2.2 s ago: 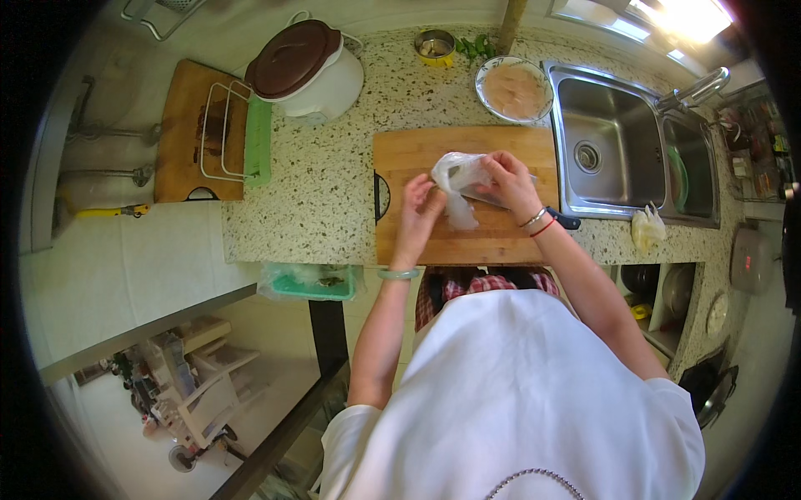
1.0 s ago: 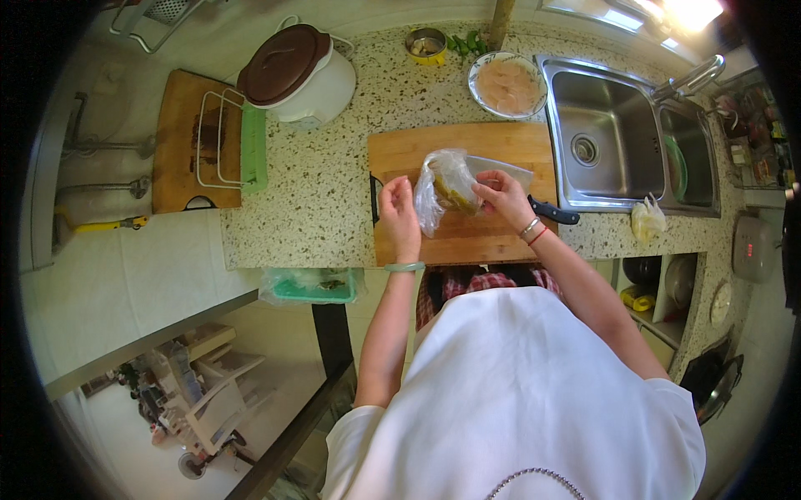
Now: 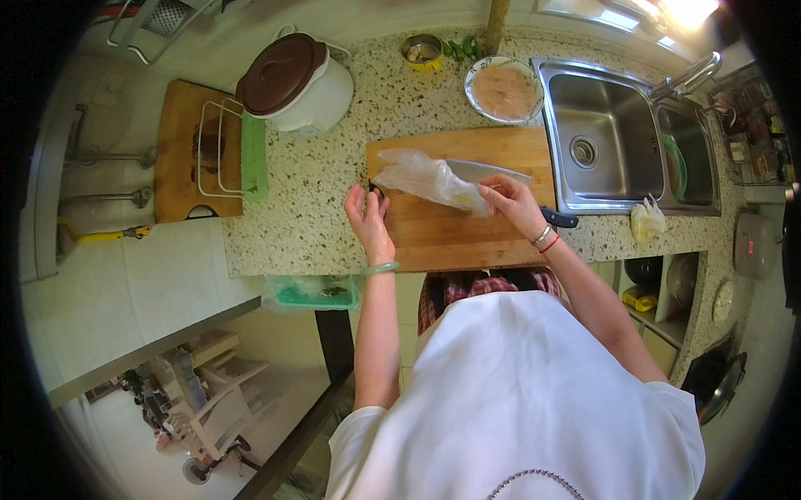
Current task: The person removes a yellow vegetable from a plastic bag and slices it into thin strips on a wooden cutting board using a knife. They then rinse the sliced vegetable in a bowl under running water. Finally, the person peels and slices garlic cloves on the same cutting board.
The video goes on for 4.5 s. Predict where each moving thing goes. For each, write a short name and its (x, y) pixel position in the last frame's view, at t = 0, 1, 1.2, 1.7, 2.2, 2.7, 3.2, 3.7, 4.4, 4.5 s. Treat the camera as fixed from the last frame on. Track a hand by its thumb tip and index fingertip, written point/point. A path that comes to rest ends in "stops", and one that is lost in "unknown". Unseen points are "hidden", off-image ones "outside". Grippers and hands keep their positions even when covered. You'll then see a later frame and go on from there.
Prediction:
clear plastic bag: (429, 180) (436, 182) (444, 185) (442, 179) (444, 185) (438, 197) (482, 188) (476, 202) (477, 196) (477, 194)
left hand: (366, 191)/(362, 187) (377, 195)/(376, 192) (424, 198)/(411, 190) (407, 199)/(396, 180) (392, 201)/(377, 186) (413, 191)/(393, 172) (426, 199)/(420, 192) (444, 209)/(436, 206) (442, 197)/(440, 200) (442, 196)/(441, 197)
right hand: (482, 191)/(481, 189) (471, 193)/(473, 192) (459, 199)/(460, 198) (501, 172)/(475, 194) (497, 202)/(500, 193) (474, 201)/(463, 196) (510, 172)/(503, 189) (493, 202)/(487, 187) (481, 210)/(476, 198) (474, 208)/(470, 194)

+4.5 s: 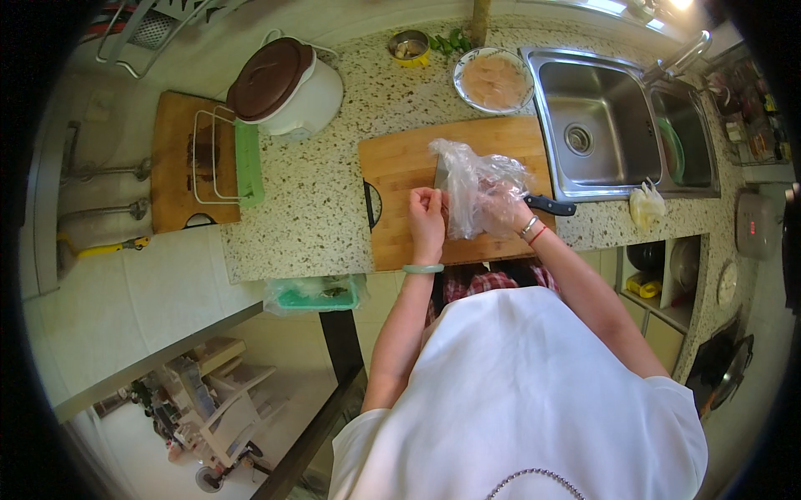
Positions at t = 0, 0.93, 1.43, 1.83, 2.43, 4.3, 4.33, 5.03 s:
clear plastic bag: (472, 186) (471, 178) (477, 183) (471, 185) (466, 190) (414, 203) (413, 205) (364, 261)
yellow pickled vegetable: hidden (433, 187) hidden hidden hidden (479, 174) stops
left hand: (437, 190)/(436, 191) (414, 184)/(415, 180) (415, 181)/(419, 186) (413, 180)/(420, 172) (421, 185)/(439, 179) (404, 231)/(389, 215) (404, 232)/(393, 220) (358, 273)/(352, 261)
right hand: (470, 201)/(465, 187) (495, 173)/(497, 158) (507, 179)/(511, 161) (481, 195)/(478, 171) (462, 185)/(458, 175) (439, 219)/(420, 180) (439, 217)/(420, 180) (381, 268)/(368, 257)

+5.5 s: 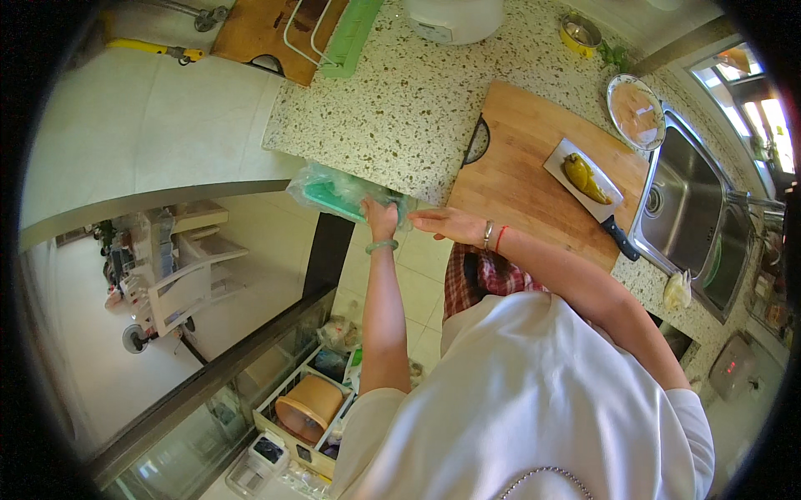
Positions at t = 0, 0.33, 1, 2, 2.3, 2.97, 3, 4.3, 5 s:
yellow pickled vegetable: (583, 177) (583, 177) (585, 183) (560, 184) (559, 188) (558, 189) (557, 188) (586, 192) hidden
left hand: (379, 202)/(360, 188) (383, 202)/(375, 195) (578, 167)/(569, 152) (558, 179)/(559, 151) (557, 178)/(556, 152) (551, 176)/(551, 163) (551, 176)/(551, 162) (571, 190)/(571, 181) (576, 196)/(582, 185)
right hand: (413, 223)/(408, 218) (454, 199)/(444, 198) (612, 224)/(617, 220) (580, 192)/(582, 187) (575, 197)/(584, 187) (603, 236)/(616, 207) (604, 237)/(617, 208) (597, 242)/(603, 233) (594, 254)/(605, 238)

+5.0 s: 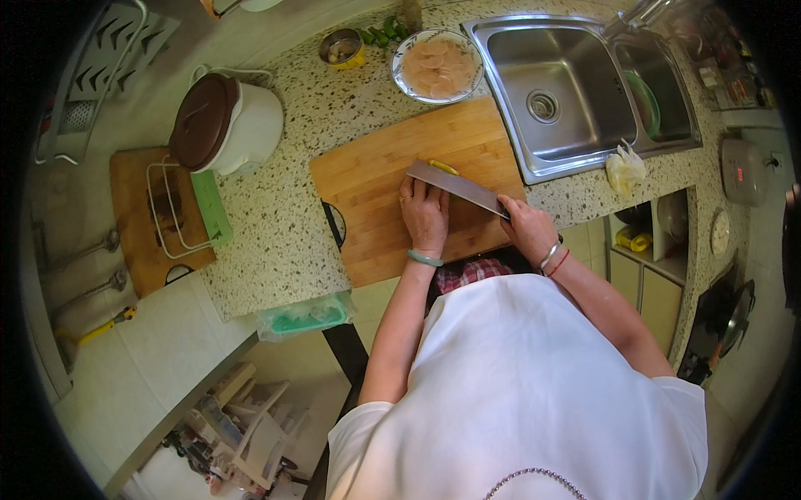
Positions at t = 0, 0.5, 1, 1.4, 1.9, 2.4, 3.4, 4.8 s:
yellow pickled vegetable: hidden hidden (455, 185) (454, 189) (449, 188) (449, 195) (438, 200) (449, 195)
cleaver with black handle: (464, 189) (448, 180) (472, 187) (471, 189) (485, 180) (469, 199) (489, 194) (470, 193)
left hand: (443, 191)/(440, 178) (443, 189)/(440, 178) (442, 188)/(439, 180) (441, 190)/(439, 182) (438, 192)/(433, 185) (436, 195)/(429, 189) (430, 206)/(421, 200) (433, 192)/(422, 186)
right hand: (503, 219)/(502, 198) (493, 202)/(492, 195) (513, 215)/(517, 205) (508, 216)/(514, 210) (516, 214)/(519, 205) (511, 223)/(512, 211) (523, 218)/(525, 214) (516, 215)/(520, 204)

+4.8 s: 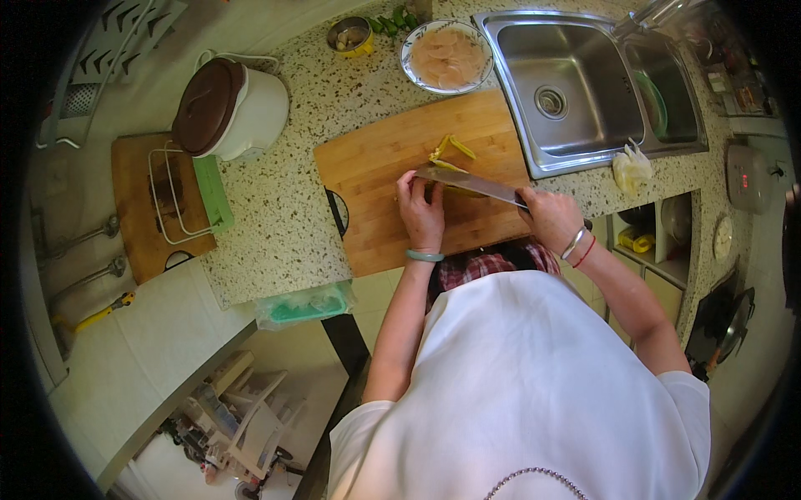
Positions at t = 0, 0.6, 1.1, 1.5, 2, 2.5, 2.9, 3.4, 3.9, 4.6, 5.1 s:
cleaver with black handle: (476, 185) (477, 177) (499, 176) (507, 198) (506, 199) (506, 196) (488, 182) (494, 188) (490, 184) (512, 203) (478, 169)
left hand: (438, 183)/(427, 176) (441, 180)/(433, 173) (436, 190)/(424, 178) (442, 190)/(440, 173) (452, 199)/(467, 185) (449, 199)/(464, 185) (449, 197)/(455, 179) (457, 201)/(464, 193) (451, 210)/(463, 199) (442, 204)/(453, 195) (438, 207)/(449, 200)
right hand: (521, 208)/(526, 198) (521, 197)/(524, 187) (531, 206)/(534, 202) (542, 222)/(541, 216) (539, 229)/(540, 223) (536, 226)/(539, 223) (520, 210)/(525, 207) (527, 219)/(532, 220) (520, 217)/(522, 210) (540, 234)/(543, 234) (507, 201)/(510, 198)

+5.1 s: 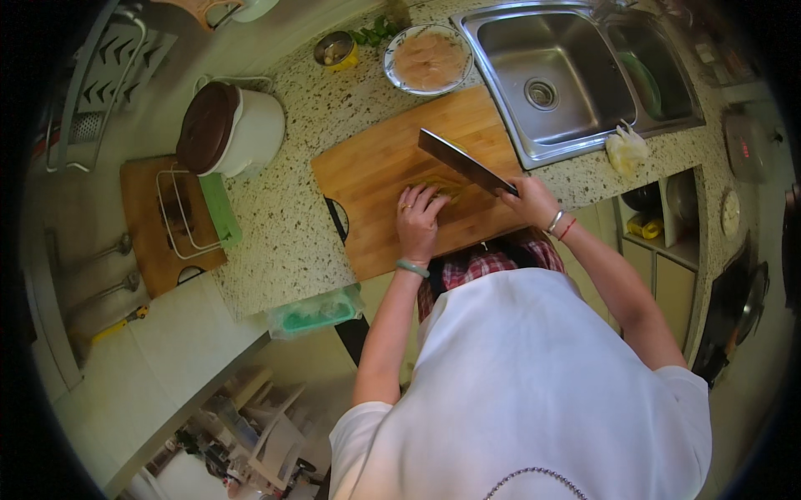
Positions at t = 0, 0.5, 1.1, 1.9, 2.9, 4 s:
cleaver with black handle: (469, 166) (461, 190) (465, 185) (472, 208) (468, 209) (464, 205)
left hand: (433, 207)/(443, 199) (441, 206)/(450, 194) (425, 214)/(431, 202) (419, 205)/(409, 198) (415, 207)/(406, 205) (414, 204)/(404, 210)
right hand: (501, 195)/(504, 192) (499, 211)/(499, 198) (502, 211)/(505, 201) (511, 222)/(516, 214) (505, 225)/(512, 221) (502, 219)/(511, 215)

